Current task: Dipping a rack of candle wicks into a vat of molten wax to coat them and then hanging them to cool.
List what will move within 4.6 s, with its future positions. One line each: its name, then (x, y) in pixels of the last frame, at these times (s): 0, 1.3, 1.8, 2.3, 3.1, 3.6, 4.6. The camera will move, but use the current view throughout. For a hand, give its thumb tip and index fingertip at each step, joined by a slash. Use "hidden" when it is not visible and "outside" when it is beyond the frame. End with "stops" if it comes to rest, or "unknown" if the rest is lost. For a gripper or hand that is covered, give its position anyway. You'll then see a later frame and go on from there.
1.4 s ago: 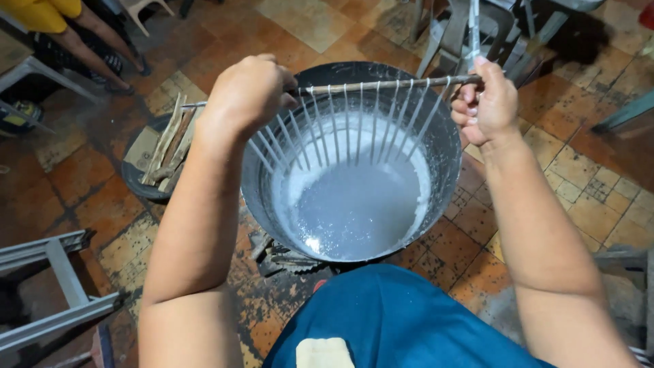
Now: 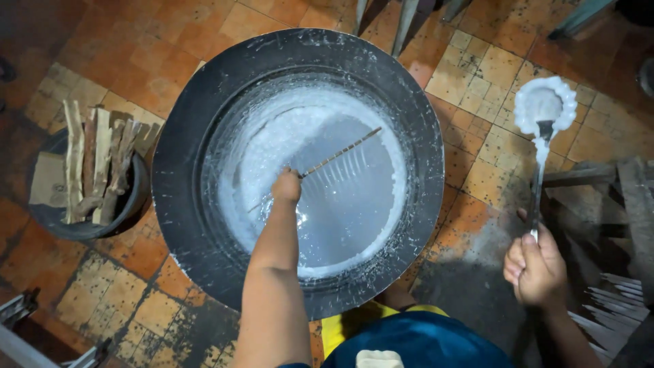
wooden rod with hanging wicks: (315, 170) (284, 175) (296, 182) outside outside outside outside
wax-coated metal ladle: (541, 158) outside outside outside outside outside outside
left hand: (298, 180)/(299, 180) (260, 180)/(251, 172) (220, 183)/(235, 169) unknown
right hand: (525, 237)/(519, 212) outside outside outside outside outside outside

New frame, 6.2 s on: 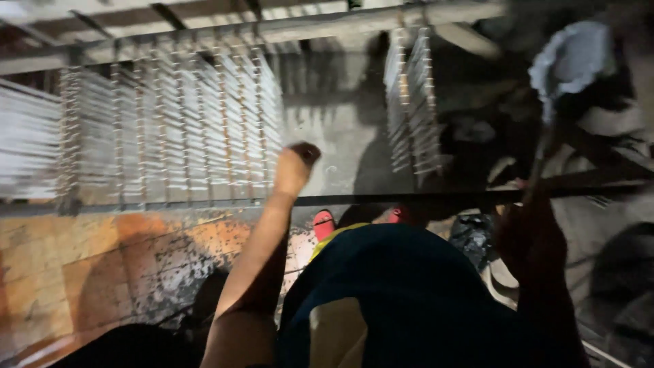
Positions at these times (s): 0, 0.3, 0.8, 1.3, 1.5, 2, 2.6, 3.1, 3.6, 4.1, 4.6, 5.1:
wooden rod with hanging wicks: (406, 102) (406, 102) (390, 95) (344, 93) (281, 126) (91, 298) outside outside outside outside outside outside
wax-coated metal ladle: (547, 118) (568, 111) (586, 99) (564, 51) (532, 36) (144, 169) outside outside outside outside outside outside
left hand: (320, 153)/(318, 153) (400, 178)/(393, 179) (408, 173)/(403, 179) (291, 226)/(302, 215) (226, 279)/(208, 279) outside outside outside outside outside outside outside
right hand: (531, 201)/(518, 185) (556, 191)/(535, 187) (569, 191)/(554, 171) (548, 143)/(547, 112) (526, 122)/(540, 84) (204, 209)/(181, 168) outside outside outside outside outside outside

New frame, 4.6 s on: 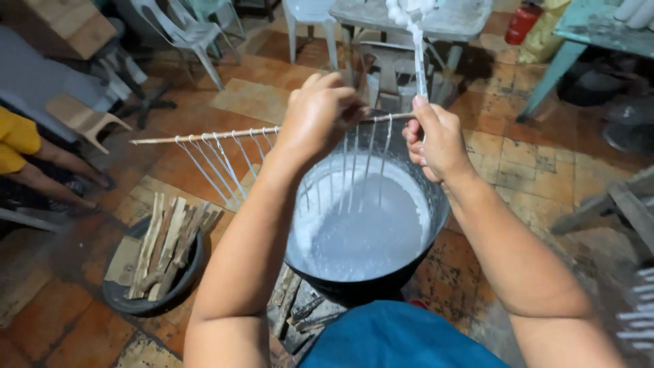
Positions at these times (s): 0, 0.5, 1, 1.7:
wooden rod with hanging wicks: (276, 130) (310, 119) (350, 118) (361, 126)
wax-coated metal ladle: (419, 51) (437, 45) (442, 39) (430, 37)
left hand: (366, 116)/(360, 116) (314, 99)/(315, 87) (284, 141)/(278, 133) (303, 162)/(297, 154)
right hand: (418, 94)/(410, 129) (442, 76)/(442, 102) (455, 64)/(460, 88) (447, 66)/(451, 88)

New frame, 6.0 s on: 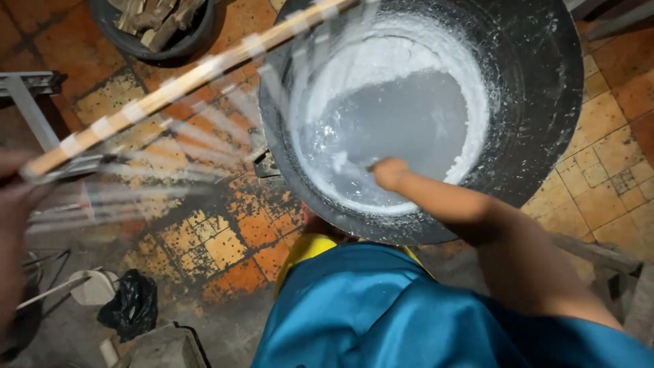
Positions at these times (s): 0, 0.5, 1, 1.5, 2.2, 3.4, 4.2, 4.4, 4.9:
wooden rod with hanging wicks: (194, 80) outside (420, 107) (383, 117) (382, 110) (416, 98) (382, 110) (389, 104) (407, 41)
wax-coated metal ladle: (358, 166) (431, 152) (464, 187) (444, 176) (455, 169) (512, 186) (477, 180) (480, 183) (454, 161)
left hand: (66, 164)/(65, 150) (318, 21)/(297, 1) (377, 129)/(370, 126) (359, 127)/(357, 130) (353, 121)/(354, 125) (365, 116)/(366, 113) (352, 126)/(354, 130) (360, 122)/(355, 122) (354, 74)/(347, 72)
right hand: (384, 174)/(372, 171) (465, 180)/(448, 170) (503, 235)/(487, 219) (479, 231)/(469, 209) (488, 229)/(478, 207) (546, 246)/(534, 221) (508, 243)/(498, 223) (518, 236)/(505, 214) (476, 171)/(473, 176)

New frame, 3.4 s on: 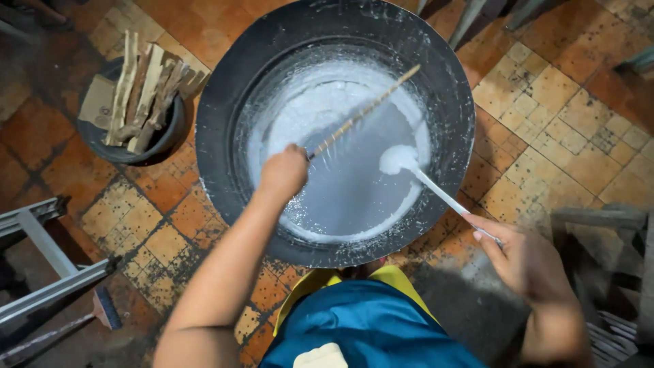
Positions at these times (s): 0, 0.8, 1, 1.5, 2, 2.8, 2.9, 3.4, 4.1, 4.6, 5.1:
wooden rod with hanging wicks: (337, 135) (331, 150) (330, 145) (297, 97) (289, 100) (274, 99) (274, 100) (265, 100) (297, 105) (347, 151) (335, 158)
wax-coated metal ladle: (434, 188) (416, 189) (416, 192) (400, 177) (389, 147) (375, 180) (352, 173) (380, 170) (294, 203) (360, 222) (364, 219)
left hand: (297, 163)/(299, 160) (309, 172)/(313, 175) (309, 167)/(306, 169) (261, 135)/(258, 135) (251, 156)/(249, 154) (237, 160)/(234, 160) (236, 161)/(234, 161) (225, 150)/(223, 149) (264, 138)/(263, 136) (314, 179)/(311, 178) (311, 174)/(315, 176)
right hand: (482, 235)/(467, 214) (459, 242)/(448, 224) (463, 232)/(449, 214) (422, 181)/(423, 185) (404, 150)/(404, 154) (392, 184)/(395, 187) (370, 182)/(372, 187) (405, 176)/(406, 181) (321, 219)/(320, 219) (396, 248)/(387, 241) (398, 253)/(386, 240)

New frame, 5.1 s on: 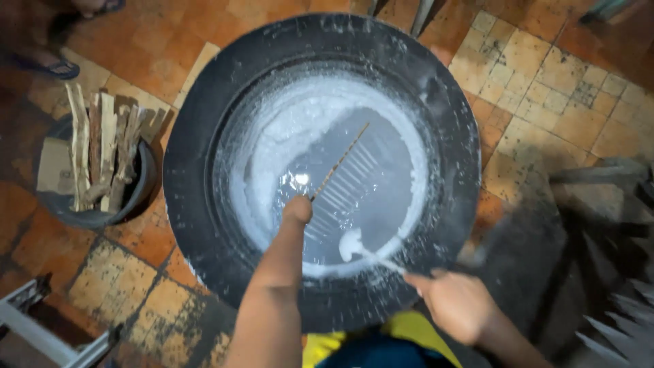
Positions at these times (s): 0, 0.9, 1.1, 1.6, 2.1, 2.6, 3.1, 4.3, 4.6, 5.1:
wooden rod with hanging wicks: (325, 182) (299, 160) (274, 141) (264, 158) (259, 162) (245, 155) (250, 161) (301, 159) (336, 187) (318, 182)
wax-coated metal ladle: (376, 258) (408, 244) (411, 238) (399, 206) (358, 155) (401, 192) (330, 208) (338, 263) (376, 260) (371, 249)
left hand: (304, 205)/(309, 205) (262, 191)/(263, 188) (225, 176)/(223, 178) (217, 211)/(206, 206) (214, 221)/(207, 216) (197, 221)/(191, 217) (205, 220)/(201, 216) (263, 207)/(255, 203) (308, 222)/(303, 219) (296, 206)/(304, 205)
right hand: (423, 291)/(406, 276) (465, 279)/(446, 261) (472, 268)/(450, 254) (419, 205)/(420, 205) (383, 164)/(380, 166) (416, 186)/(420, 188) (367, 214)/(354, 210) (371, 277)/(370, 273) (416, 286)/(408, 275) (412, 276)/(400, 264)

